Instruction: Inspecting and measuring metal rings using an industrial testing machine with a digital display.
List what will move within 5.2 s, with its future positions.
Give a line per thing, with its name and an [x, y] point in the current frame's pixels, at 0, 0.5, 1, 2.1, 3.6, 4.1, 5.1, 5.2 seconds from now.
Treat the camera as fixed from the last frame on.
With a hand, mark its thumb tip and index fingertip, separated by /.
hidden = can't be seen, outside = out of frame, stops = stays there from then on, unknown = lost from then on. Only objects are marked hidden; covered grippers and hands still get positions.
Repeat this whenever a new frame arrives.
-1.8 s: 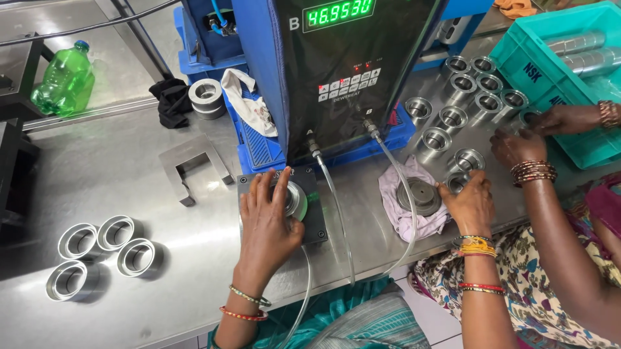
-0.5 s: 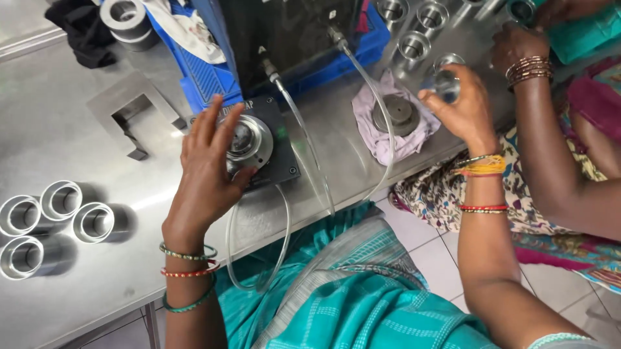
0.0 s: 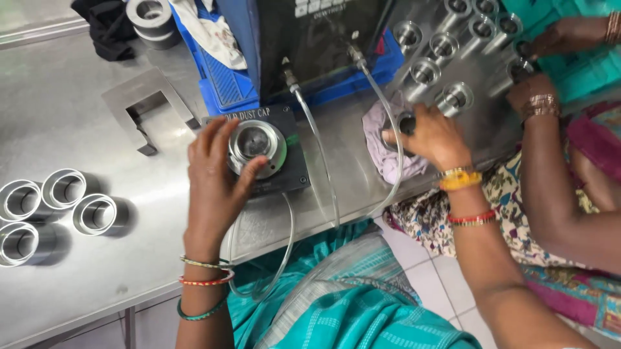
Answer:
shiny metal ring: [254, 143] [256, 155] [259, 146] [153, 134] [93, 203] stops
shiny metal ring: [405, 127] [403, 137] [406, 134] [410, 136] [260, 140] [259, 143] [264, 149] [266, 150]
shiny metal ring: [455, 97] [455, 97] [455, 97] [455, 97] [455, 97] [456, 106] [461, 125] [442, 132]
left hand: [266, 161]/[236, 120] [285, 160]/[240, 102] [290, 164]/[244, 109] [174, 145]/[181, 146] [154, 177]/[129, 156] [172, 161]/[166, 152] [286, 158]/[240, 111] [281, 164]/[252, 112]
right hand: [389, 137]/[415, 105] [386, 141]/[417, 119] [389, 135]/[422, 124] [392, 136]/[432, 119] [245, 166]/[243, 115] [448, 117]/[450, 105] [440, 133]/[467, 109] [425, 144]/[443, 116]

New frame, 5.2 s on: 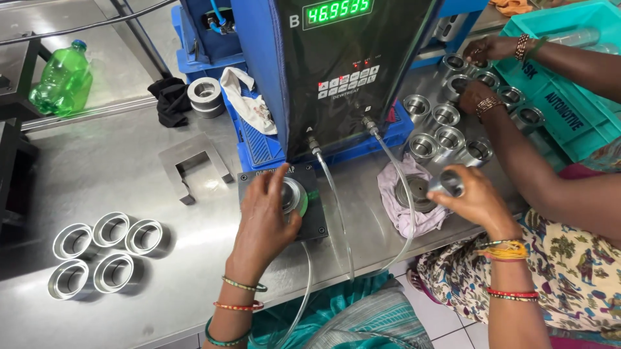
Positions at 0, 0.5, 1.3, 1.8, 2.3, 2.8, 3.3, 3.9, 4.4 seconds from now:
shiny metal ring: [286, 195] [287, 193] [282, 196] [283, 195] [251, 162] [230, 193] [212, 170] [214, 178] [173, 253]
shiny metal ring: [448, 183] [415, 184] [415, 189] [416, 189] [418, 182] [366, 166] [282, 186] stops
left hand: [298, 207]/[276, 163] [296, 207]/[285, 170] [306, 210]/[265, 165] [310, 211]/[261, 169] [283, 179]/[234, 134] [249, 205]/[226, 186] [220, 187]/[223, 182] [239, 177]/[222, 181] [248, 187]/[240, 178]
right hand: [432, 193]/[449, 169] [400, 193]/[422, 166] [407, 201]/[415, 168] [406, 200]/[418, 168] [406, 197]/[419, 166] [348, 188]/[355, 146] [270, 208]/[275, 164] [260, 203]/[272, 165] [262, 205]/[271, 165]

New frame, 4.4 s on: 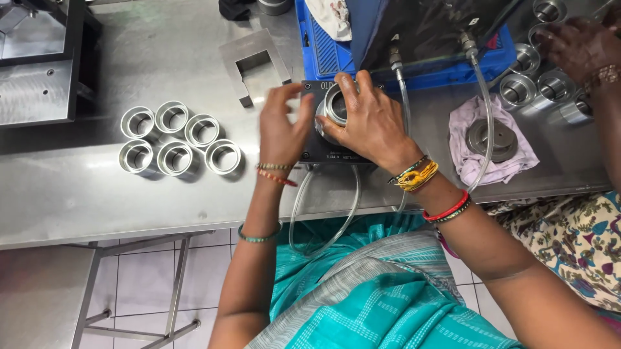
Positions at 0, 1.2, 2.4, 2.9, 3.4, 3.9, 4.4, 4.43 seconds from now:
shiny metal ring: [580, 107] [580, 107] [580, 107] [580, 107] [563, 119] [552, 127] [512, 119] [502, 121]
left hand: [309, 98]/[301, 87] [346, 90]/[335, 89] [335, 90]/[331, 84] [313, 90]/[302, 86] [306, 110]/[300, 103] stops
right hand: [322, 121]/[340, 76] [350, 99]/[348, 88] [330, 131]/[338, 64] [333, 129]/[353, 63] [491, 72]/[495, 58] [525, 135]/[563, 122] [491, 140]/[509, 103] [488, 141]/[504, 103]

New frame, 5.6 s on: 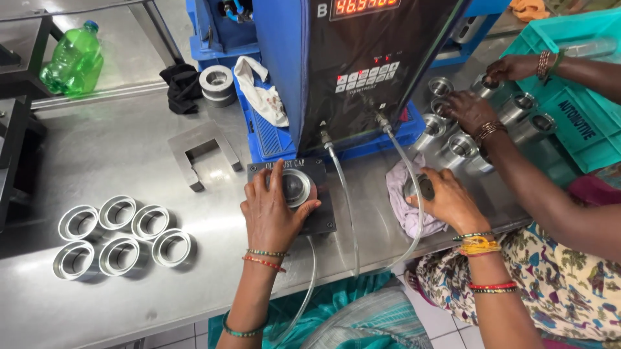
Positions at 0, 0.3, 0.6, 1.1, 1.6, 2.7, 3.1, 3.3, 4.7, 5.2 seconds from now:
shiny metal ring: [294, 187] [296, 179] [267, 142] [255, 157] [283, 174] [409, 93] [409, 93] [409, 93] [409, 93] hidden
shiny metal ring: [421, 188] [442, 159] [343, 171] [286, 189] [304, 189] [294, 182] [299, 177] [299, 181] stops
shiny metal ring: hidden hidden hidden hidden hidden hidden [452, 148] [448, 155] [422, 186] [425, 183]
left hand: [322, 205]/[280, 162] [315, 196]/[285, 149] [301, 165]/[241, 115] [285, 169]/[226, 124] [299, 167]/[277, 134] [287, 174]/[278, 163] [322, 186]/[284, 153] [314, 192]/[285, 155] [315, 198]/[275, 152] [312, 199]/[280, 154]
right hand: [411, 200]/[422, 168] [425, 170]/[444, 145] [334, 194]/[338, 148] [273, 200]/[282, 165] [310, 197]/[314, 137] [432, 98]/[421, 83] [441, 161]/[451, 149] [434, 166]/[457, 140] [420, 203]/[421, 163] [409, 196]/[423, 166]

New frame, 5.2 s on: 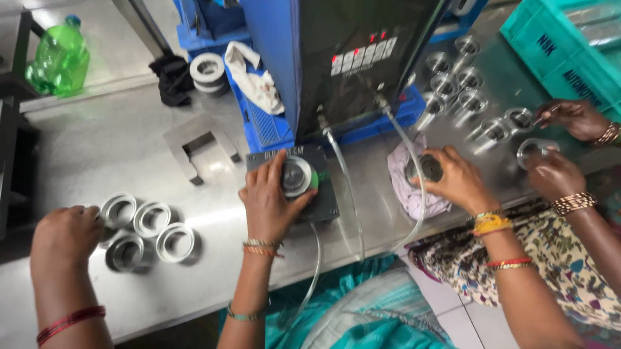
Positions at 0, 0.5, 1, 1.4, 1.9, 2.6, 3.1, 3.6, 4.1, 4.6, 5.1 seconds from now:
shiny metal ring: [294, 175] [232, 133] [231, 177] [212, 155] [219, 177] [164, 221] [156, 227] [156, 227] [156, 227] [156, 227] hidden
shiny metal ring: [428, 169] [324, 165] [297, 169] [295, 173] [289, 172] [289, 172] [289, 172] [296, 175] [301, 180] [297, 179] [294, 177]
shiny metal ring: hidden [475, 175] [475, 175] [475, 175] [475, 175] [481, 162] [424, 164] [421, 165] [422, 167] [423, 169] [450, 139]
left hand: [313, 193]/[277, 149] [272, 149]/[226, 104] [255, 187]/[236, 186] [221, 173]/[223, 168] [239, 179]/[219, 179] [195, 218]/[183, 196] [253, 178]/[244, 166] [306, 191]/[292, 149] [309, 195]/[300, 152] [315, 195]/[292, 158] [317, 196]/[278, 152]
right hand: [412, 183]/[425, 152] [311, 193]/[305, 148] [274, 187]/[282, 148] [280, 205]/[277, 155] [372, 196]/[369, 170] [476, 181]/[475, 148] [423, 183]/[418, 146] [407, 167]/[437, 151] [411, 169]/[437, 150] [412, 170]/[434, 150] [428, 145]/[459, 124]

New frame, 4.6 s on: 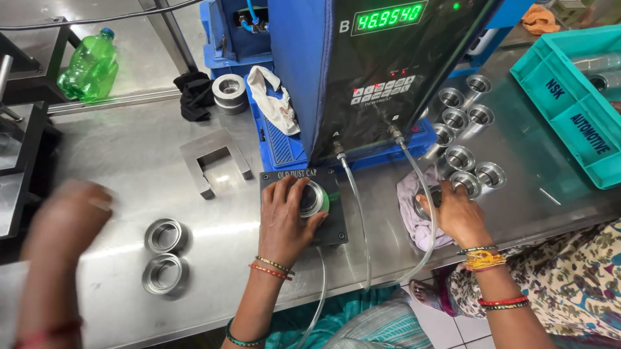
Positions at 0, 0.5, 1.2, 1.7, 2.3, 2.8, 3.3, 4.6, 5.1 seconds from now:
shiny metal ring: [308, 199] [305, 196] [230, 188] [228, 169] [228, 199] [165, 222] stops
shiny metal ring: [432, 199] [461, 171] [307, 187] [311, 191] [304, 193] [304, 193] [304, 193] [315, 194] [309, 191]
shiny metal ring: [463, 185] [463, 185] [463, 185] [463, 185] [463, 185] [463, 182] [460, 178] [432, 196] [433, 195]
left hand: [325, 216]/[305, 178] [326, 217]/[292, 170] [250, 193]/[220, 171] [238, 182]/[240, 180] [253, 203]/[232, 198] [224, 215]/[226, 192] [254, 197]/[253, 186] [318, 212]/[324, 166] [334, 203]/[298, 166]
right hand: [421, 199]/[444, 181] [440, 176]/[471, 158] [295, 217]/[289, 178] [307, 218]/[309, 175] [368, 211]/[368, 187] [451, 182]/[496, 173] [450, 182]/[464, 164] [418, 208]/[440, 174] [422, 210]/[442, 173]

